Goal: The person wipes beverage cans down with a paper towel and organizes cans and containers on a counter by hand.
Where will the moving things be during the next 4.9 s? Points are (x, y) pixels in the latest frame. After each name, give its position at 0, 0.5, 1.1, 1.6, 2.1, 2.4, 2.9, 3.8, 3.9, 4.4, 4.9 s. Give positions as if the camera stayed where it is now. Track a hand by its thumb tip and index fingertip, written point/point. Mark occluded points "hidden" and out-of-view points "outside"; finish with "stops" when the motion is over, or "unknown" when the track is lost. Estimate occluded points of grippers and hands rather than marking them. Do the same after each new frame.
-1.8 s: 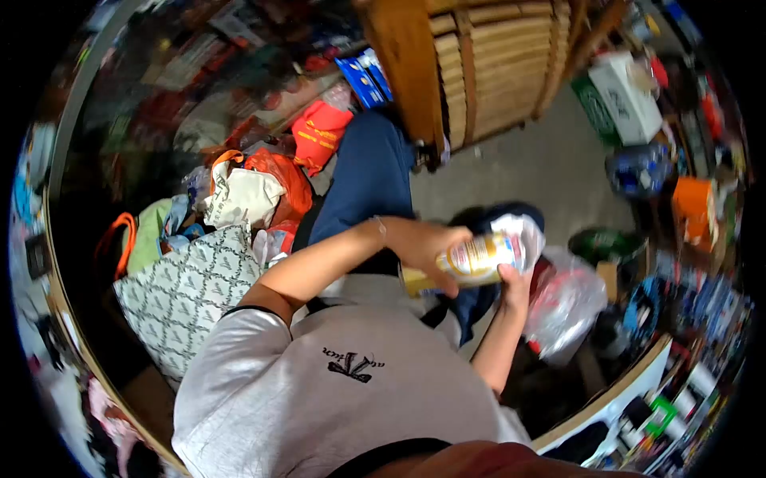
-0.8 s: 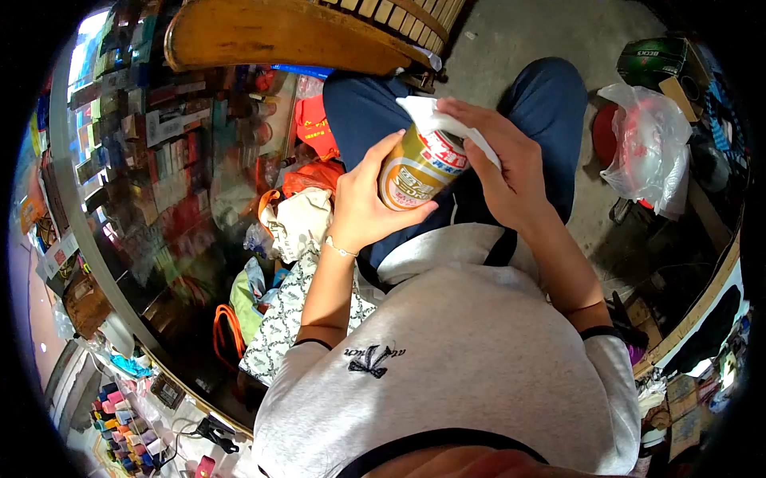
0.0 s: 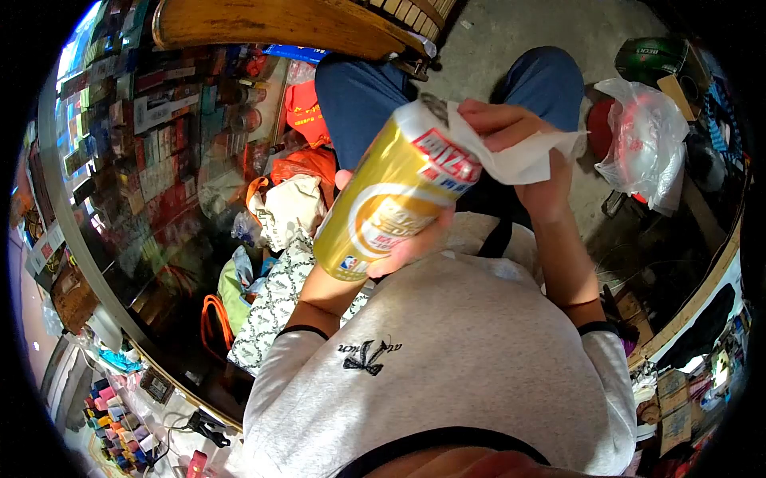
gold beer can: (395, 194) (379, 205) (393, 217) (405, 209) (415, 198) (424, 181) (407, 182) (414, 136) (402, 130) (378, 122) (404, 156)
white paper towel: (515, 153) (455, 142) (484, 186) (506, 170) (492, 133) (486, 116) (425, 119) (404, 217) (402, 224) (402, 223) (393, 161)
left hand: (337, 173)/(460, 208) (332, 190)/(426, 248) (339, 206)/(444, 260) (336, 198)/(448, 219) (390, 224)/(428, 159) (426, 218)/(422, 162) (429, 195)/(410, 144) (316, 132)/(411, 112) (318, 129)/(406, 110) (375, 140)/(395, 106) (373, 161)/(402, 121)
right hand: (554, 145)/(482, 145) (499, 152)/(455, 122) (481, 197)/(471, 169) (506, 186)/(502, 176) (504, 142)/(486, 137) (501, 119)/(484, 106) (447, 150)/(417, 116) (412, 246)/(386, 224) (411, 253)/(386, 238) (416, 255)/(391, 231) (409, 198)/(383, 162)

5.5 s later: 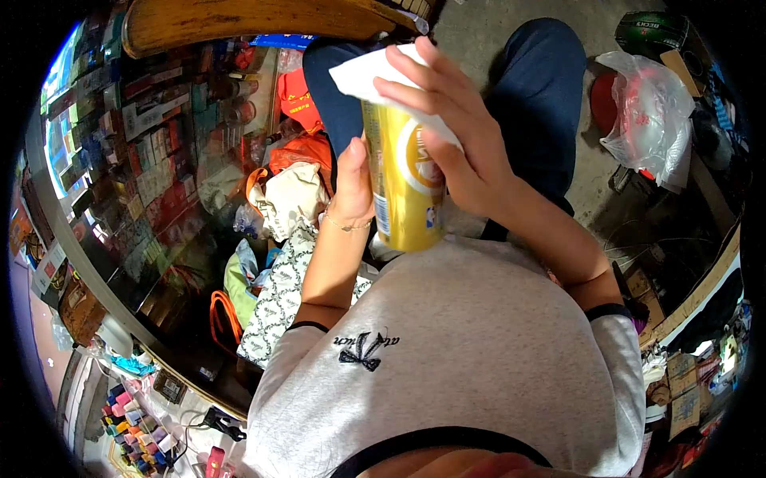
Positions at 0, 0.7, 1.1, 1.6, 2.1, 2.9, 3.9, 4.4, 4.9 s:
gold beer can: (406, 161) (339, 125) (362, 134) (388, 147) (403, 183) (363, 119) (406, 171) (408, 172) (410, 179)
white paper towel: (385, 86) (378, 229) (469, 93) (443, 111) (415, 121) (388, 224) (398, 83) (412, 99) (412, 120)
left hand: (345, 137)/(397, 98) (281, 111)/(350, 88) (300, 117)/(376, 89) (356, 142)/(395, 108) (404, 180)/(405, 108) (320, 107)/(387, 90) (372, 145)/(417, 121) (353, 123)/(424, 108) (350, 116)/(417, 97)
right hand: (433, 125)/(387, 88) (413, 241)/(365, 237) (504, 92)/(463, 79) (455, 143)/(436, 99) (446, 141)/(404, 115) (401, 257)/(373, 245) (436, 113)/(409, 90) (448, 132)/(415, 84) (423, 144)/(389, 123)

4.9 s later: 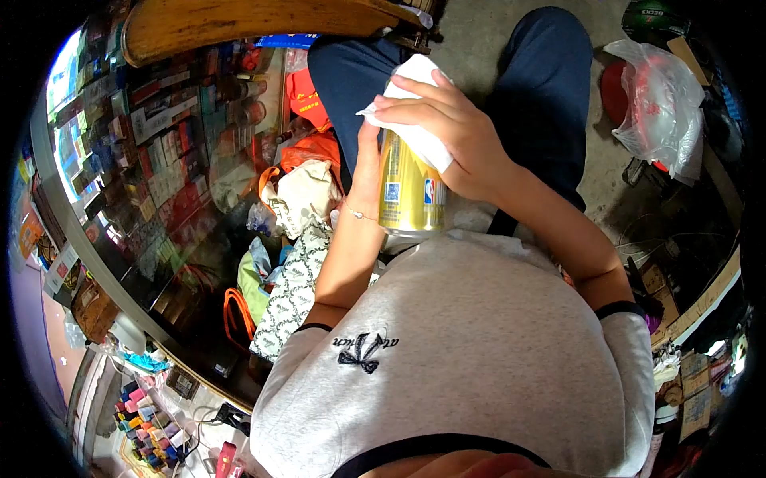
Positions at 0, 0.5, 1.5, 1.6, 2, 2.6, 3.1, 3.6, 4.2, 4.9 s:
gold beer can: (413, 173) (395, 125) (378, 122) (389, 121) (395, 194) (374, 116) (405, 130) (410, 129) (416, 128) (393, 125)
white paper towel: (409, 112) (400, 160) (398, 204) (398, 188) (403, 137) (405, 107) (410, 116) (410, 153) (458, 188) (432, 127)
left hand: (350, 111)/(416, 89) (325, 113)/(417, 92) (310, 123)/(416, 87) (319, 133)/(424, 101) (327, 134)/(412, 107) (306, 107)/(376, 69) (362, 103)/(407, 84) (373, 111)/(424, 99) (368, 110)/(429, 100) (360, 110)/(410, 92)
right hand: (422, 136)/(385, 117) (404, 204)/(378, 181) (412, 241)/(381, 228) (413, 223)/(378, 211) (412, 174)/(376, 156) (429, 124)/(396, 91) (428, 141)/(404, 104) (415, 182)/(386, 170) (455, 199)/(449, 185) (445, 158)/(416, 115)

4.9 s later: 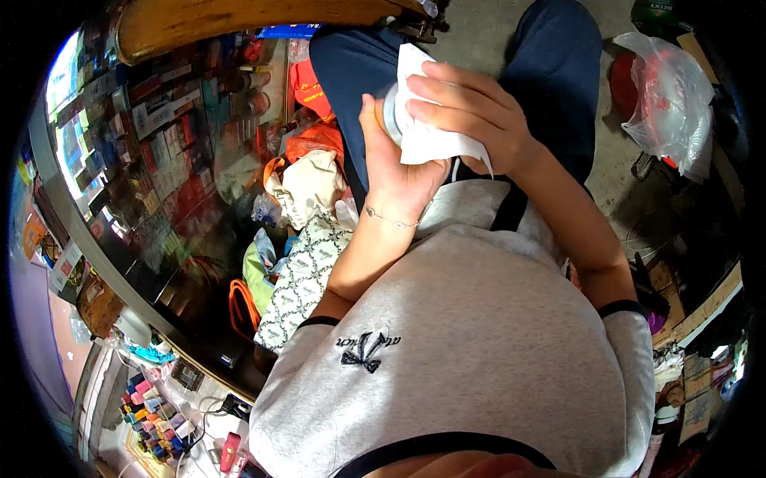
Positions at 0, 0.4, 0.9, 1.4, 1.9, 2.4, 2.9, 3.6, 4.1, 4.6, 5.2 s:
gold beer can: (395, 115) (370, 106) (389, 109) (396, 109) (427, 131) (467, 84) (436, 113) (430, 128) (435, 127) (356, 108) (344, 133)
white paper towel: (433, 117) (436, 109) (506, 79) (471, 109) (472, 135) (548, 94) (510, 138) (496, 159) (502, 157) (481, 115) (466, 141)
left hand: (361, 100)/(412, 81) (315, 99)/(372, 72) (332, 87)/(369, 79) (338, 90)/(391, 78) (374, 82)/(423, 77) (372, 80)/(452, 76) (339, 88)/(412, 55) (341, 83)/(429, 68) (347, 76)/(425, 67) (286, 116)/(300, 74) (311, 168)/(282, 65)
right hand: (448, 150)/(416, 105) (450, 131)/(432, 104) (535, 70)/(507, 58) (458, 143)/(439, 80) (424, 159)/(409, 84) (414, 112)/(447, 41) (393, 149)/(447, 60) (399, 166)/(430, 72) (416, 138)/(433, 68) (405, 162)/(444, 66) (428, 214)/(403, 124)

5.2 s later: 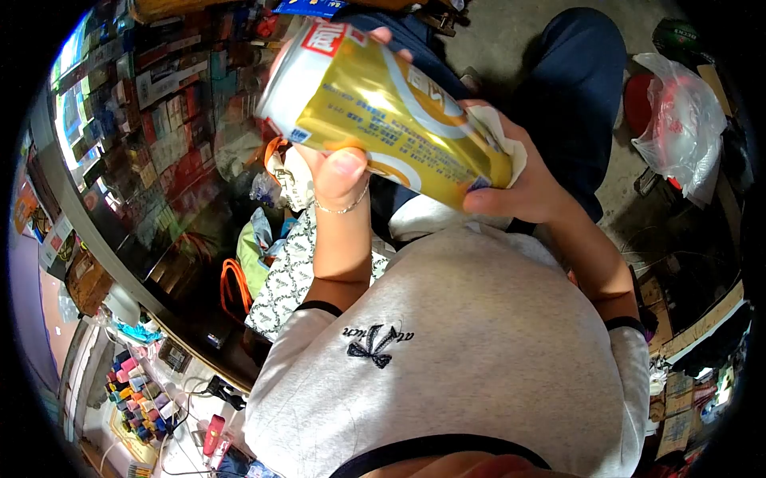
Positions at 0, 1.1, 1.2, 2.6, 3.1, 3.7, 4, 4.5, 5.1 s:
gold beer can: (383, 116) (461, 195) (466, 195) (425, 134) (432, 106) (412, 137) (409, 118) (447, 138) (481, 166)
white paper towel: (504, 141) (415, 259) (421, 259) (478, 198) (513, 111) (537, 112) (432, 217) (431, 190) (577, 80)
left hand: (351, 149)/(321, 32) (513, 146)/(539, 136) (510, 160)/(540, 131) (309, 83)/(400, 32) (320, 80)/(397, 40) (333, 97)/(403, 63) (339, 94)/(425, 61) (405, 107)/(457, 86) (461, 228)/(516, 123)
right hand: (460, 212)/(438, 114) (426, 261)/(407, 223) (429, 263)/(417, 220) (468, 143)/(431, 145) (459, 143)/(486, 85) (533, 134)/(521, 51) (426, 231)/(392, 212) (421, 195)/(389, 163) (600, 87)/(561, 39)

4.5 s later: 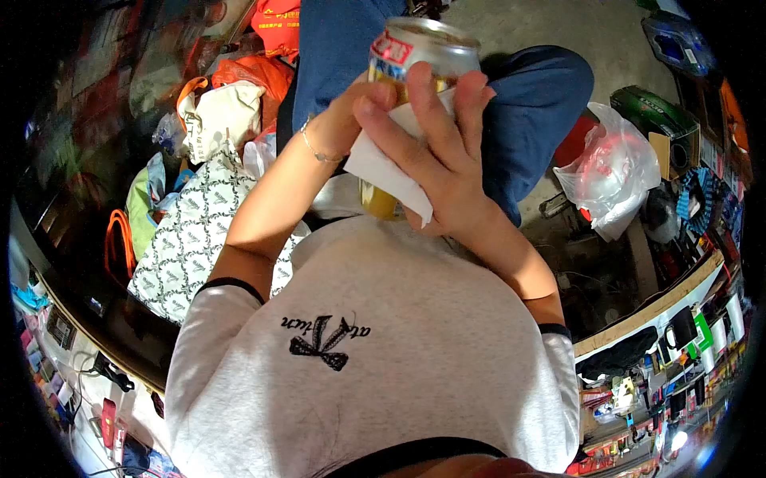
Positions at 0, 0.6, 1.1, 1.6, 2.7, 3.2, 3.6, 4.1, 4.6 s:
gold beer can: (409, 114) (461, 152) (372, 24) (367, 64) hidden hidden hidden hidden hidden
white paper towel: (395, 161) (584, 111) (561, 67) (460, 62) (671, 88) hidden hidden hidden hidden
left hand: (386, 66)/(435, 67) (428, 211)/(502, 122) outside (369, 157)/outside unknown
right hand: (377, 164)/(359, 117) (613, 128)/(577, 72) (601, 68)/(543, 22) (457, 51)/(406, 40) (680, 83)/(649, 45) unknown

